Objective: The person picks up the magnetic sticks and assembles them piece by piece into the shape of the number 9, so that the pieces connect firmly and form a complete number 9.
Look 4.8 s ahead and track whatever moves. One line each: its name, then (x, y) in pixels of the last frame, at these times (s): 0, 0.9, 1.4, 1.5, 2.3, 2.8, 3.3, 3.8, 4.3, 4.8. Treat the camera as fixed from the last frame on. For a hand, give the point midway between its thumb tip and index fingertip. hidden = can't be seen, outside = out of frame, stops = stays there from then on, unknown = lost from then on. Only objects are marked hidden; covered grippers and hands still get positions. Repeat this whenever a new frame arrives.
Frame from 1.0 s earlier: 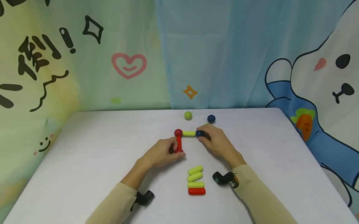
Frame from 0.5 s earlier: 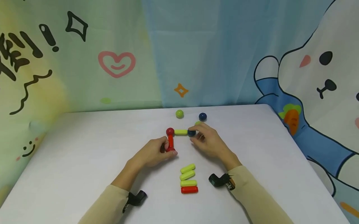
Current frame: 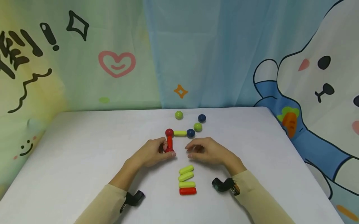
yellow-green magnetic stick: (186, 169) (186, 171) (192, 165) (192, 162) (188, 154) (184, 153) (182, 153) stops
left hand: (175, 152) (174, 152) (174, 152) (174, 152) (174, 152) (174, 152) (174, 153) (174, 152) (179, 151) (184, 153)
right hand: (192, 152) (190, 165) (196, 164) (196, 162) (191, 153) (189, 151) (187, 152) (186, 151) (188, 152) (191, 152)

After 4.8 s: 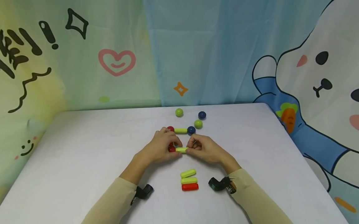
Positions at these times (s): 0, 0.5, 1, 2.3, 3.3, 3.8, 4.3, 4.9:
yellow-green magnetic stick: (188, 173) (188, 173) (188, 173) (188, 173) (188, 173) (193, 171) (198, 166) (201, 157)
right hand: (192, 149) (194, 146) (202, 130) (201, 146) (190, 172) (194, 171) (199, 165) (203, 156)

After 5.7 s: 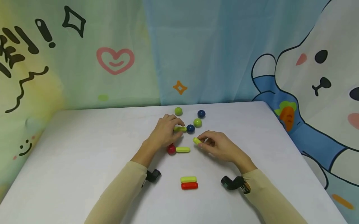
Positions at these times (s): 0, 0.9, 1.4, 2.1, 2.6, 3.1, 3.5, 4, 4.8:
left hand: (188, 129) (188, 129) (187, 129) (188, 129) (188, 129) (185, 131) (189, 139) (190, 149) (189, 151)
right hand: (202, 142) (200, 139) (198, 138) (197, 138) (197, 138) (198, 138) (201, 135) (209, 120) (205, 114)

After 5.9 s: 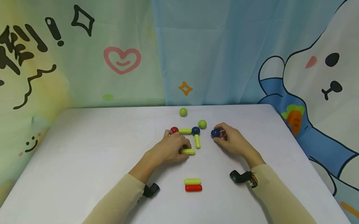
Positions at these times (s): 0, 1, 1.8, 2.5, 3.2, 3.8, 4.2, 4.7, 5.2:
dark blue magnetic ball: (215, 133) (208, 145) (199, 151) stops
left hand: (193, 152) (192, 152) (191, 152) (191, 152) (192, 152) (198, 153) stops
right hand: (218, 133) (210, 146) (201, 152) (202, 152) (202, 153) (205, 147) (205, 139) (201, 140) (202, 138)

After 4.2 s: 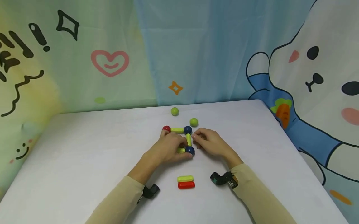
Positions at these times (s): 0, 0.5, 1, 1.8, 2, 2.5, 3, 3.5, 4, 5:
left hand: (193, 152) (193, 152) (192, 152) (191, 151) (191, 151) (191, 150) (190, 149) (185, 143) (177, 139) (173, 141)
right hand: (197, 137) (193, 138) (194, 136) (192, 137) (192, 137) (192, 136) (195, 139) (198, 147) (197, 155) (184, 170)

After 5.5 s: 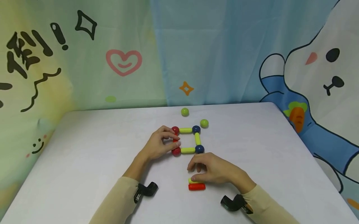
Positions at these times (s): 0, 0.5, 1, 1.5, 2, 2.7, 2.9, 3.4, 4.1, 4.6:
yellow-green magnetic stick: (195, 181) (198, 179) (199, 177) (201, 170) (204, 165) (204, 161) stops
right hand: (194, 173) (196, 174) (200, 174) (203, 170) (206, 161) (206, 157) (205, 157) (205, 158) (206, 155) (211, 140)

